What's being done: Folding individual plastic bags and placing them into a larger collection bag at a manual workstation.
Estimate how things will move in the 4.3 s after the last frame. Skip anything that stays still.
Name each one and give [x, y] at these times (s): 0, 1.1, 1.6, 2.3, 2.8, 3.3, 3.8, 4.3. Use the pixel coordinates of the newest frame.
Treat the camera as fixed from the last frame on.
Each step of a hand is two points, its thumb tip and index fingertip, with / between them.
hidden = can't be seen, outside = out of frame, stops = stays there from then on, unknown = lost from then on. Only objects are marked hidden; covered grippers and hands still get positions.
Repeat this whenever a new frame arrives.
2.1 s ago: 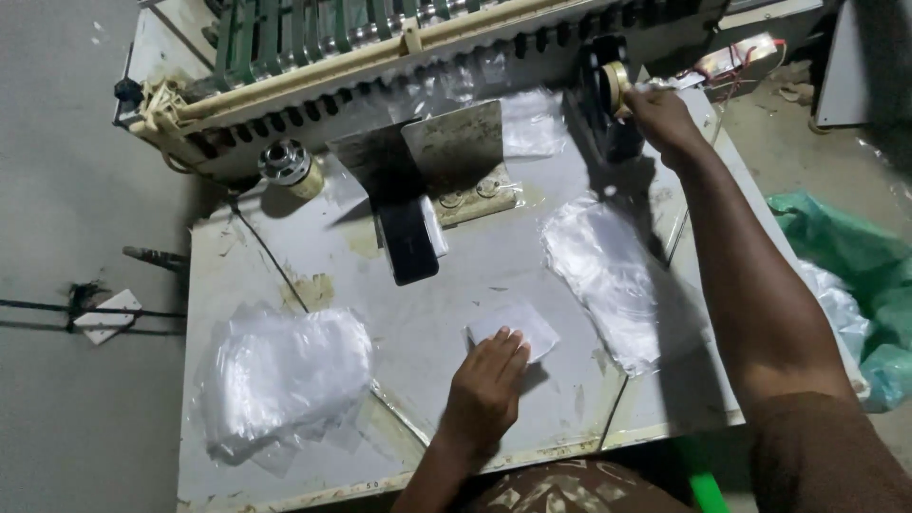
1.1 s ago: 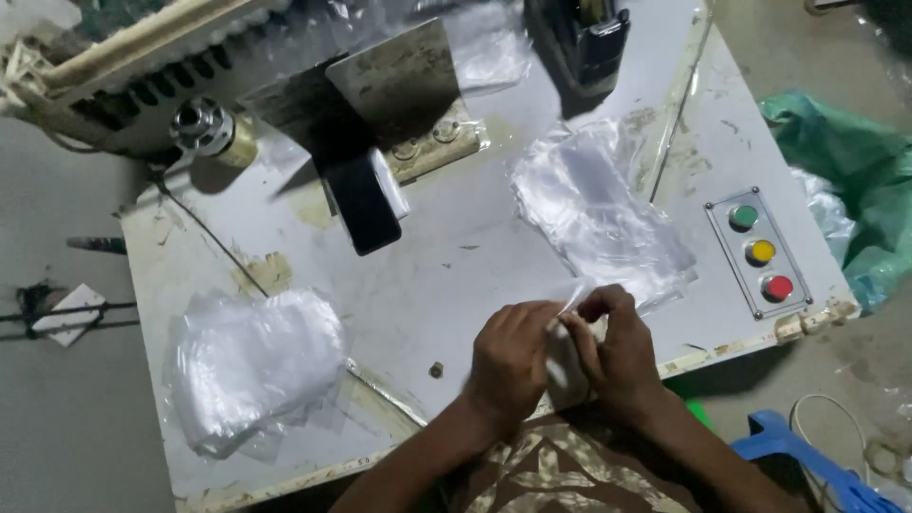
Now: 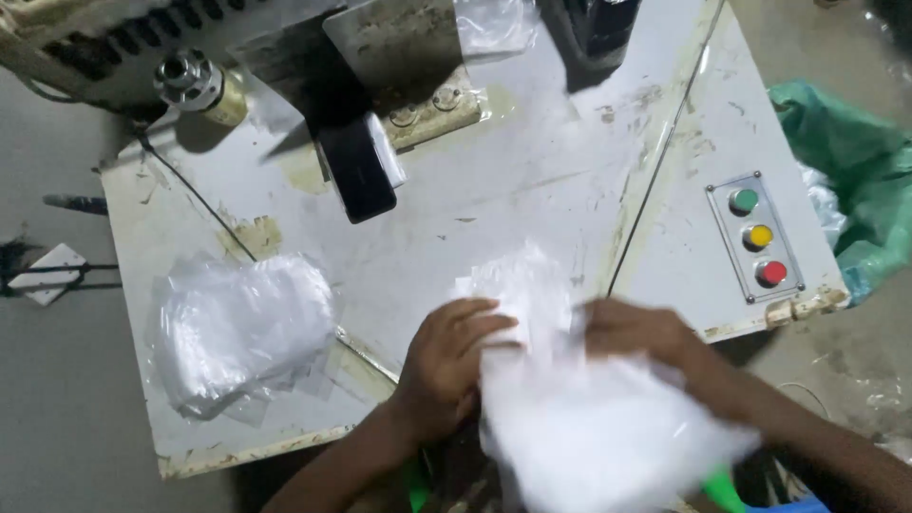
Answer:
bundle of clear plastic bags: [577, 399] [474, 371] [459, 308] [521, 248] [561, 270] [458, 302] [496, 292] [491, 294]
single clear plastic bag: hidden hidden hidden [262, 324] [468, 287] [398, 294] [490, 294] [483, 287]
left hand: [501, 356]/[512, 338] [452, 369]/[447, 364] [404, 339]/[384, 295] [311, 330]/[322, 327] [413, 341]/[436, 312] [450, 299]/[455, 289] [480, 314]/[456, 266] [478, 320]/[465, 263]
right hand: [585, 382]/[565, 354] [521, 364]/[505, 352] [453, 337]/[451, 305] [508, 285]/[507, 270] [516, 308]/[510, 296] [467, 313]/[465, 302] [513, 282]/[497, 290] [480, 333]/[462, 281]

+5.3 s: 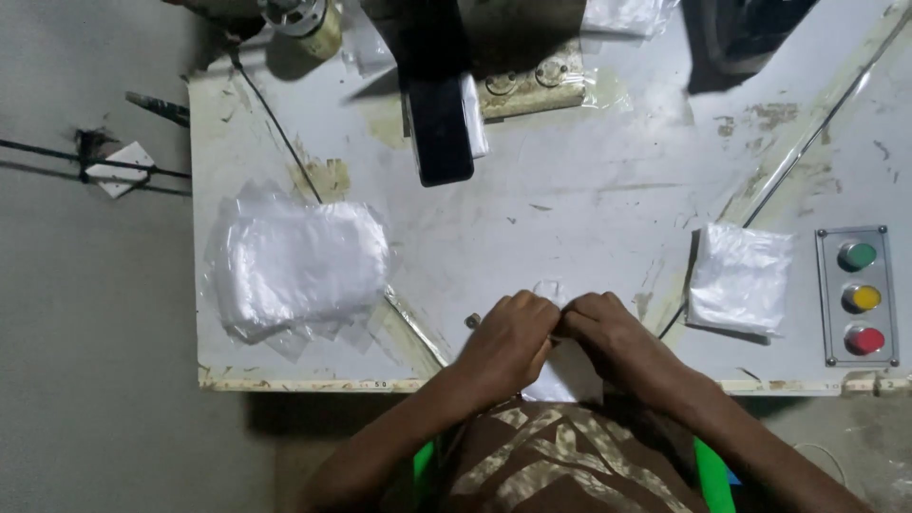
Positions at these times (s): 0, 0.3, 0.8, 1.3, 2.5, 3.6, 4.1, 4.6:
folded packet of clear plastic bags: [741, 279] [741, 279] [741, 279] [741, 279] [741, 279] outside hidden hidden
bundle of clear plastic bags: [559, 363] [565, 372] [561, 362] [544, 254] [686, 345] outside hidden hidden
single clear plastic bag: [559, 356] [565, 372] [561, 362] [544, 254] [686, 345] outside hidden hidden
left hand: [550, 339]/[552, 330] [559, 349]/[563, 320] [549, 324]/[562, 294] [530, 294]/[549, 262] [674, 325]/[686, 328] [640, 194]/[647, 175] [591, 202]/[598, 174] [582, 193]/[588, 158]
right hand: [574, 344]/[566, 338] [597, 367]/[565, 344] [591, 350]/[566, 323] outside [678, 341]/[729, 313] outside outside outside/[647, 22]

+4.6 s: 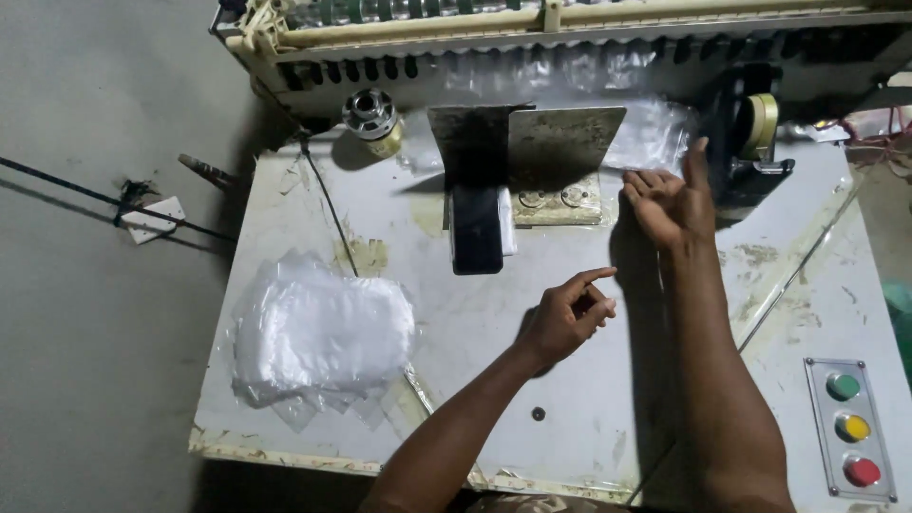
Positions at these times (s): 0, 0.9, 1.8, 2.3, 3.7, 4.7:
bundle of clear plastic bags: [648, 135] [648, 135] [649, 136] [648, 131] [725, 206] [502, 415]
bundle of clear plastic bags: hidden hidden hidden hidden [718, 204] [622, 406]
left hand: [611, 304]/[616, 275] [621, 301]/[624, 271] [619, 306]/[624, 276] [620, 308]/[624, 277] [703, 248]/[671, 250] [491, 411]/[484, 413]
right hand: [707, 144]/[657, 172] [700, 133]/[643, 132] [654, 146]/[653, 162] [691, 131]/[653, 146] [721, 244]/[716, 239] [582, 397]/[587, 371]

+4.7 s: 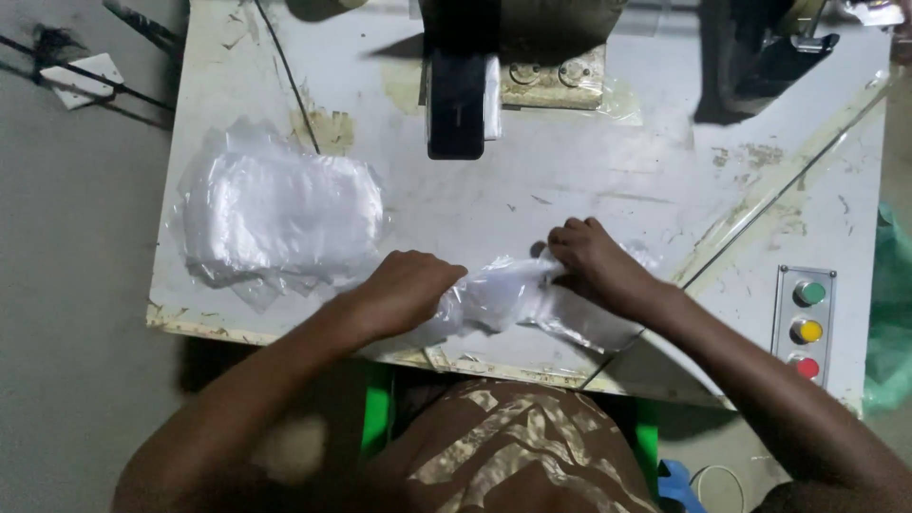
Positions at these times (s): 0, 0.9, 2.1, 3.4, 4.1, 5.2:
bundle of clear plastic bags: [463, 302] [528, 224] [542, 413] [531, 281] [556, 275] [515, 269]
bundle of clear plastic bags: [584, 299] [681, 242] stops
single clear plastic bag: hidden hidden hidden hidden [351, 250] [515, 269]
left hand: [452, 296]/[446, 299] [511, 211]/[518, 200] [502, 420]/[507, 412] [505, 277]/[507, 244] [383, 268]/[397, 260] [556, 312]/[580, 303]
right hand: [546, 290]/[555, 266] [740, 238]/[756, 188] [559, 434]/[539, 412] [542, 318]/[547, 259] [538, 297]/[535, 280] [551, 301]/[531, 320]

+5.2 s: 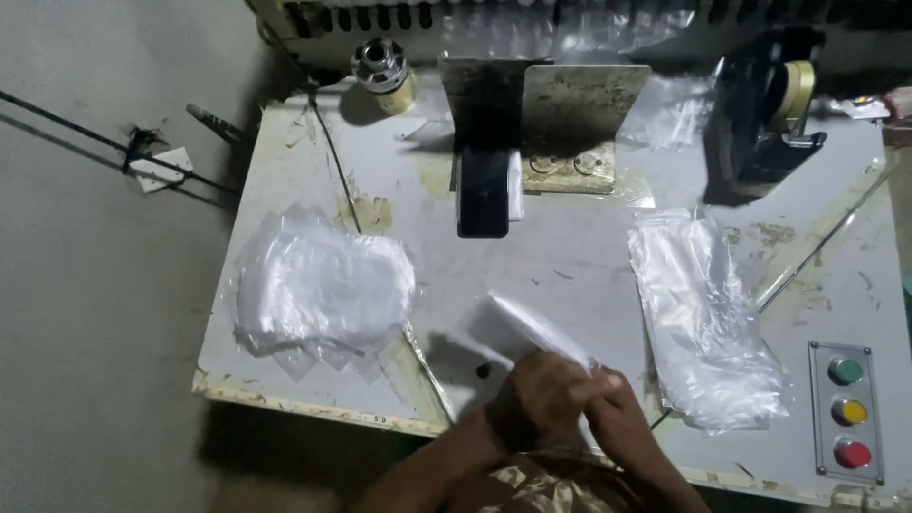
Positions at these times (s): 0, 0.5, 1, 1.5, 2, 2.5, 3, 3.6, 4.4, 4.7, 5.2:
bundle of clear plastic bags: [542, 339] [567, 361] [565, 353] [559, 379] [561, 419] [564, 424] [558, 428] [568, 291] [606, 336] [630, 378] [591, 390]
single clear plastic bag: [542, 339] [567, 361] [566, 346] [565, 359] [561, 412] [564, 424] [558, 428] [568, 291] [606, 336] [630, 378] [591, 390]
left hand: [583, 382]/[605, 373] [571, 391]/[564, 335] [559, 364]/[549, 312] [538, 369]/[533, 323] [562, 381]/[560, 372] [559, 397]/[564, 374] [553, 393]/[552, 390] [547, 337]/[570, 307] [604, 372]/[618, 360] [609, 388]/[639, 378] [652, 312]/[627, 295]
right hand: [577, 371]/[559, 389] [579, 346]/[565, 353] [578, 363]/[586, 316] [578, 379]/[586, 331] [573, 388]/[569, 379] [583, 393]/[570, 378] [587, 422]/[560, 393] [830, 128]/[843, 116] [662, 310]/[665, 292] [633, 399]/[663, 394] [691, 322]/[742, 305]

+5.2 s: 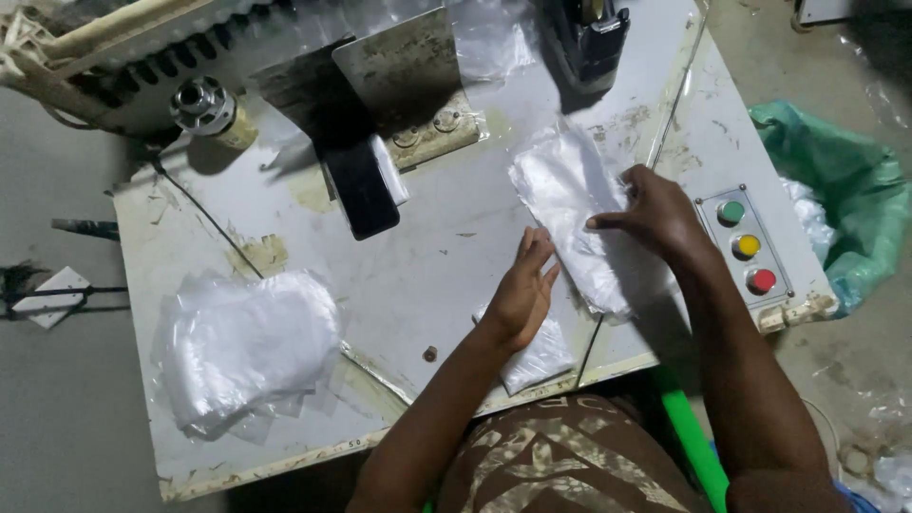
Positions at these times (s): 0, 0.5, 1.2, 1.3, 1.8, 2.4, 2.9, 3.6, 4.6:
bundle of clear plastic bags: [587, 221] [559, 146] [502, 406] [505, 422] [489, 364] [474, 376] [480, 309] [442, 287] [483, 303]
single clear plastic bag: hidden hidden hidden hidden hidden [220, 348] [349, 346] [423, 290] [483, 298]
left hand: [540, 237]/[524, 229] [558, 259]/[531, 222] [486, 437]/[499, 464] [472, 436]/[493, 449] [466, 362]/[442, 330] [283, 336]/[281, 321] [376, 347]/[396, 330] [443, 299]/[450, 282] [483, 316]/[455, 269]
right hand: [587, 229]/[626, 193] [566, 240]/[571, 221] [541, 418]/[503, 377] [534, 442]/[504, 421] [514, 358]/[505, 340] [486, 411]/[461, 364] [482, 337]/[473, 314] [468, 299]/[472, 274] [498, 306]/[485, 262]

